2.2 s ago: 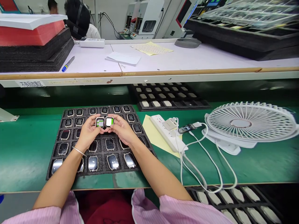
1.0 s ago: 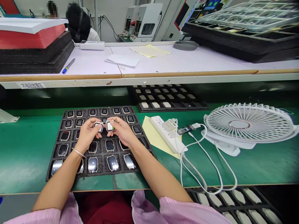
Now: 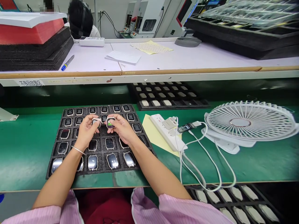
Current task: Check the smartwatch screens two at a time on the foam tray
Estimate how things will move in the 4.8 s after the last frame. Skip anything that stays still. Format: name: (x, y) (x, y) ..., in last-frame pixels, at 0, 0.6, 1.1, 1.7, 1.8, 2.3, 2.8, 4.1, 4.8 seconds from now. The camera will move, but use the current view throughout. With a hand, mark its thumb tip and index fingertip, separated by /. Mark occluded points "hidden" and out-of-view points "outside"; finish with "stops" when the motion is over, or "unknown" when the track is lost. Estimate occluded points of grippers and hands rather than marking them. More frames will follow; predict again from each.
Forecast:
right hand: (108, 120)/(109, 117) (109, 120)/(108, 117) (107, 123)/(107, 117) (110, 122)/(109, 116) (110, 119)/(109, 116) (108, 127)/(108, 114) (109, 121)/(109, 117) (108, 126)/(110, 116) (109, 123)/(111, 116)

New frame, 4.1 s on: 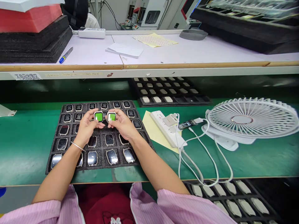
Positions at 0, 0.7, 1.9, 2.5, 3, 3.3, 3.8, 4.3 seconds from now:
silver square smartwatch: (99, 116) (100, 118) (98, 119) (97, 120) (94, 128) hidden hidden hidden
silver square smartwatch: (112, 116) (113, 117) (114, 118) (108, 119) (106, 127) (106, 127) (106, 127) hidden
silver square smartwatch: (64, 129) (64, 129) (64, 129) (64, 129) (64, 129) (65, 131) (64, 122) (92, 117)
silver square smartwatch: (77, 128) (77, 128) (77, 128) (77, 128) (77, 128) (77, 128) (77, 130) (104, 121)
left hand: (100, 120)/(98, 110) (100, 122)/(101, 111) (99, 116)/(98, 114) (100, 127)/(97, 116) (92, 127)/(91, 119) (68, 128)/(62, 128) (70, 120)/(65, 118) (97, 118)/(94, 112)
right hand: (108, 122)/(109, 112) (108, 119)/(111, 113) (111, 114)/(112, 112) (107, 127)/(105, 114) (105, 131)/(103, 120) (87, 134)/(86, 128) (76, 133)/(76, 127) (102, 117)/(103, 116)

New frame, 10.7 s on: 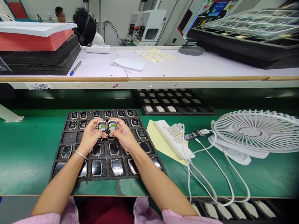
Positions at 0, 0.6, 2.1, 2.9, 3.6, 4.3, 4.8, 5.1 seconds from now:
silver square smartwatch: (112, 126) (114, 127) (112, 126) (112, 144) (116, 125) (117, 128) stops
right hand: (109, 131)/(111, 120) (111, 126)/(112, 122) (110, 127)/(110, 121) (109, 159)/(109, 133) (116, 127)/(113, 118) (119, 124)/(115, 120) stops

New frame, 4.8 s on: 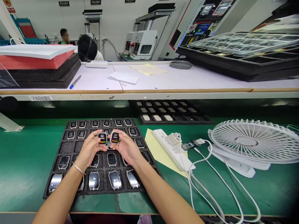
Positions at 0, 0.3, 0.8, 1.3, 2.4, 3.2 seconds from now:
left hand: (102, 137)/(102, 130) (102, 137)/(103, 131) (102, 137)/(103, 131) (103, 137)/(103, 130) (107, 142)/(103, 131) (105, 141)/(105, 132)
right hand: (118, 133)/(114, 131) (117, 133)/(114, 131) (117, 134)/(113, 131) (117, 134)/(113, 131) (112, 143)/(111, 131) (112, 142)/(112, 133)

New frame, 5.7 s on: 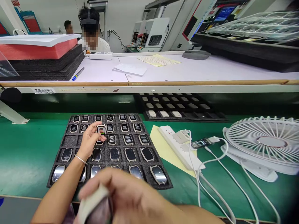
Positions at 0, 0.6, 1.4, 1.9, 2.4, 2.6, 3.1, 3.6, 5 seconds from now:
silver square smartwatch: (101, 130) (105, 132) stops
left hand: (103, 133)/(101, 123) (109, 139)/(106, 125) (110, 139)/(107, 126) (109, 137)/(107, 128) (109, 137)/(108, 127) (107, 138)/(108, 127) (106, 137)/(106, 126) (108, 138)/(105, 125) (108, 141)/(106, 126)

